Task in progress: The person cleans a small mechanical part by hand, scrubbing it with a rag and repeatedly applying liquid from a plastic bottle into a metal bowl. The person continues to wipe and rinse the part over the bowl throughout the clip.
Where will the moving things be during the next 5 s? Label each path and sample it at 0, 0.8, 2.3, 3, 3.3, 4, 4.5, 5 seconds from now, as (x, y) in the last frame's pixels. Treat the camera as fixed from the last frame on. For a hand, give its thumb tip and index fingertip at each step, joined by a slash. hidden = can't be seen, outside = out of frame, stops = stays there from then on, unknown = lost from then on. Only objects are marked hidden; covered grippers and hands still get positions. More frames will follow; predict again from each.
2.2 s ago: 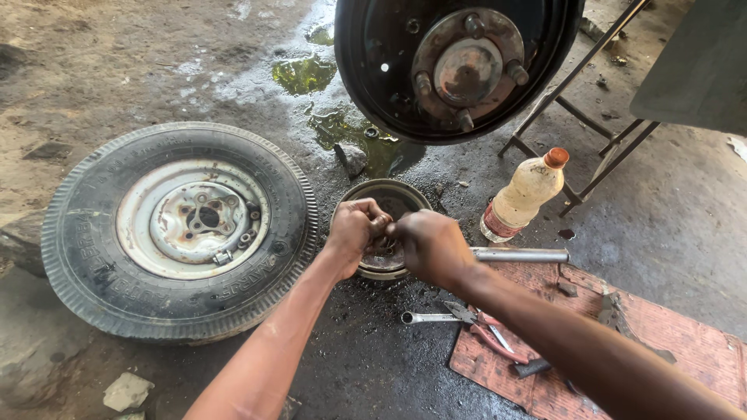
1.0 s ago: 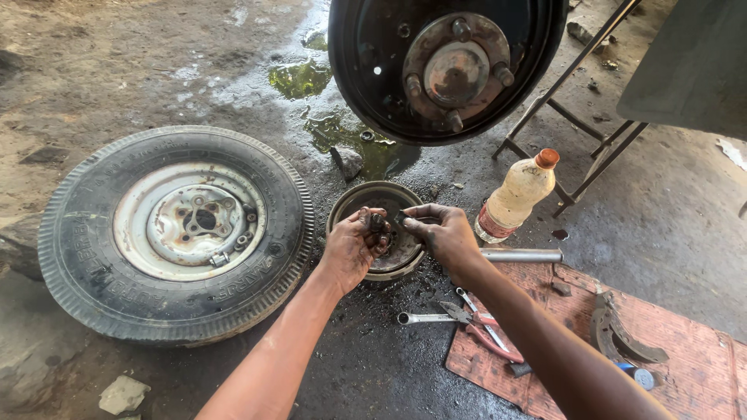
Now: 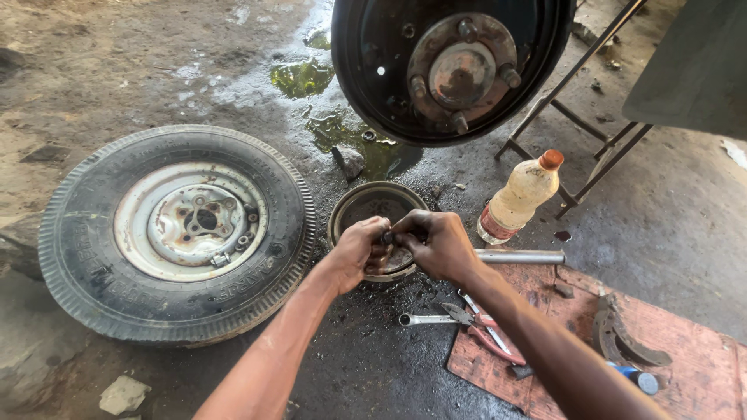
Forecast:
small cylindrical metal part: (385, 238) (381, 238) (381, 234) (382, 234) (385, 227) stops
left hand: (386, 219)/(390, 231) (379, 230)/(385, 228) (378, 214)/(381, 210) (377, 219)/(381, 209) (383, 213)/(390, 200) (387, 227)/(390, 208) (383, 231)/(389, 219) (391, 229)/(389, 218)

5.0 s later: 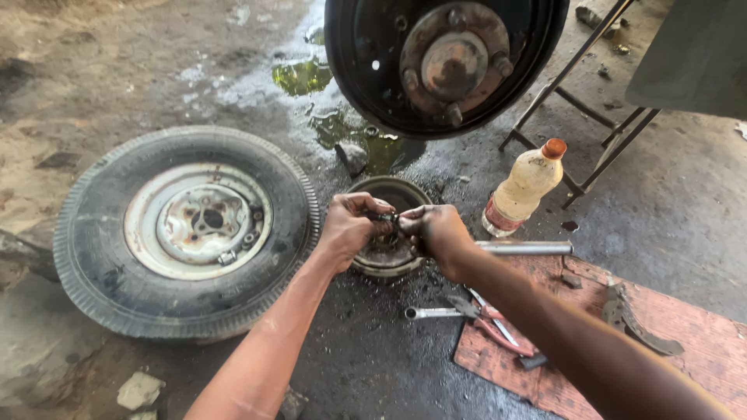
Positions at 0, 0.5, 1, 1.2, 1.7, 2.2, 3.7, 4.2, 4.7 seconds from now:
small cylindrical metal part: (385, 218) (389, 219) (382, 224) (386, 224) (390, 219) (379, 215) (389, 232) (387, 230) (383, 234)
small dark scrubbing rag: (397, 219) (396, 222) (396, 224) (396, 225) (408, 218) (421, 210) hidden hidden hidden
left hand: (391, 224)/(388, 214) (385, 223)/(391, 213) (383, 226)/(387, 219) (378, 227)/(383, 221) (381, 222)/(388, 216) (370, 210)/(386, 201) (394, 225)/(399, 231) (390, 212)/(399, 230) (391, 221)/(389, 236)
right hand: (403, 219)/(396, 222) (409, 222)/(404, 218) (403, 229)/(395, 223) (409, 225)/(402, 225) (416, 223)/(407, 215) (428, 216)/(424, 207) (414, 226)/(396, 230) (404, 229)/(391, 230) (395, 247)/(385, 245)

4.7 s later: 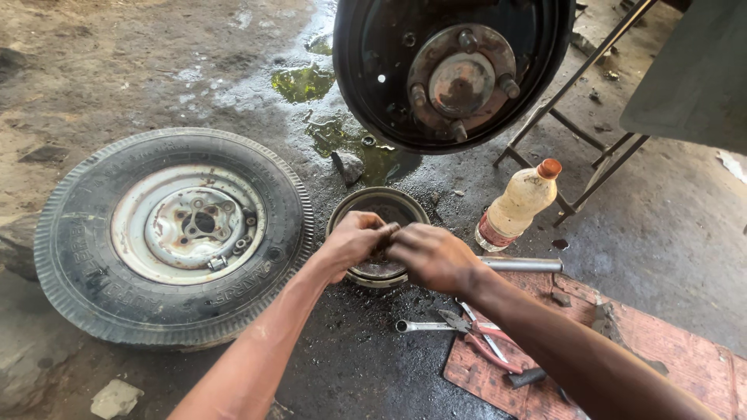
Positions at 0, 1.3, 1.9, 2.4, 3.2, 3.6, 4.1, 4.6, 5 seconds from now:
clear plastic bottle with orange cap and red label: (517, 207) (517, 207) (517, 207) (517, 207) (517, 207) (517, 207) (525, 207) (502, 217) (515, 181)
small cylindrical metal part: (384, 240) (387, 237) (382, 241) (384, 233) (371, 224) (381, 228) (401, 221) (393, 228) (394, 234)
left hand: (392, 228)/(389, 243) (387, 215)/(384, 231) (391, 217)/(387, 233) (387, 214)/(382, 230) (360, 222)/(375, 209) (371, 221)/(389, 215) (392, 217)/(408, 214) (383, 223)/(401, 218) (382, 232)/(398, 225)
right hand: (396, 254)/(387, 251) (409, 239)/(396, 232) (398, 250)/(386, 241) (399, 242)/(390, 236) (433, 224)/(420, 217) (490, 214)/(478, 201) (553, 194)/(501, 207) (495, 214)/(486, 205) (479, 206)/(487, 181)

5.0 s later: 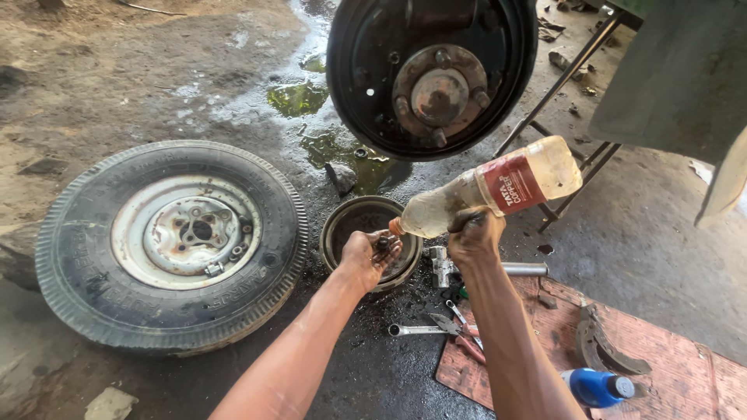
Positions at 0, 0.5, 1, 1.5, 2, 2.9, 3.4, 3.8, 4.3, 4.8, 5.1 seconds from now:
clear plastic bottle with orange cap and red label: (490, 190) (491, 188) (493, 189) (493, 188) (498, 181) (495, 184) (498, 183) stops
left hand: (371, 241)/(387, 234) (377, 238)/(394, 234) (376, 239)/(393, 240) (376, 237)/(391, 242) (375, 246)/(384, 244) (383, 235)/(392, 235) (386, 261)/(398, 240) (382, 240)/(400, 230) (380, 240)/(408, 241) (364, 229)/(396, 237) (360, 218)/(399, 230)
right hand: (462, 215)/(469, 192) (460, 224)/(463, 203) (460, 229)/(462, 206) (461, 224)/(468, 194) (463, 223)/(470, 201) (461, 221)/(472, 192) (461, 215)/(469, 194) (464, 220)/(499, 192) (458, 223)/(493, 191) (460, 219)/(485, 186) (459, 224)/(484, 190)

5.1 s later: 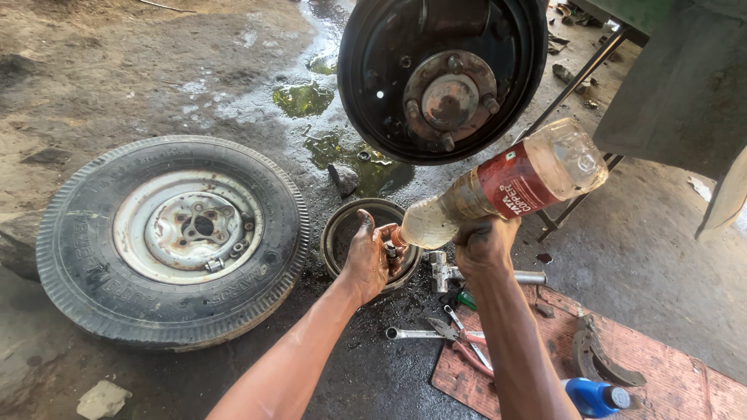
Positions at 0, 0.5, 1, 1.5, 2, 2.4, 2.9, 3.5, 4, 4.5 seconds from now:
clear plastic bottle with orange cap and red label: (505, 186) (503, 186) (501, 186) (504, 181) (505, 187) (500, 198) (501, 215) (494, 210) stops
small cylindrical metal part: (391, 252) (389, 253) (389, 252) (387, 249) (382, 242) (378, 236) (373, 230) (360, 241) (348, 247) (344, 245)
left hand: (362, 216)/(400, 228) (364, 214)/(402, 230) (365, 217)/(402, 233) (362, 215)/(400, 229) (386, 235)/(398, 234) (389, 214)/(396, 218) (365, 218)/(377, 228) (356, 227)/(365, 230) (349, 227)/(356, 235) (336, 237)/(351, 233)
right hand: (462, 223)/(486, 190) (459, 220)/(482, 191) (458, 221)/(480, 191) (460, 212)/(479, 189) (465, 224)/(472, 198) (523, 191)/(503, 190) (518, 214)/(497, 199) (517, 237)/(498, 237) (409, 243)/(402, 238) (367, 269)/(368, 263)

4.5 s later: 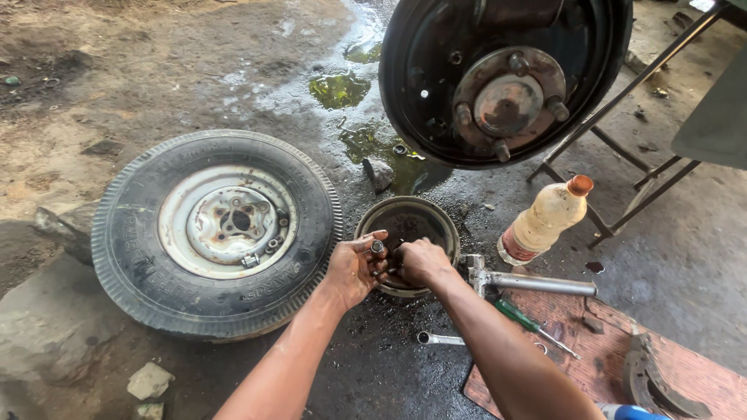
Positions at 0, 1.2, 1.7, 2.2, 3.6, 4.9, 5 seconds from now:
small cylindrical metal part: (377, 246) (418, 249) (416, 253) (414, 254) (415, 248) (418, 256) (418, 257)
left hand: (369, 238)/(384, 234) (408, 248)/(422, 239) (408, 250)/(420, 248) (405, 247)/(418, 245) (408, 232)/(421, 244) (407, 236)/(421, 264) (407, 237)/(421, 265)
right hand: (399, 271)/(400, 264) (430, 251)/(423, 237) (429, 250)/(419, 243) (427, 247)/(416, 245) (431, 242)/(423, 231) (427, 242)/(432, 235) (426, 246)/(431, 240)

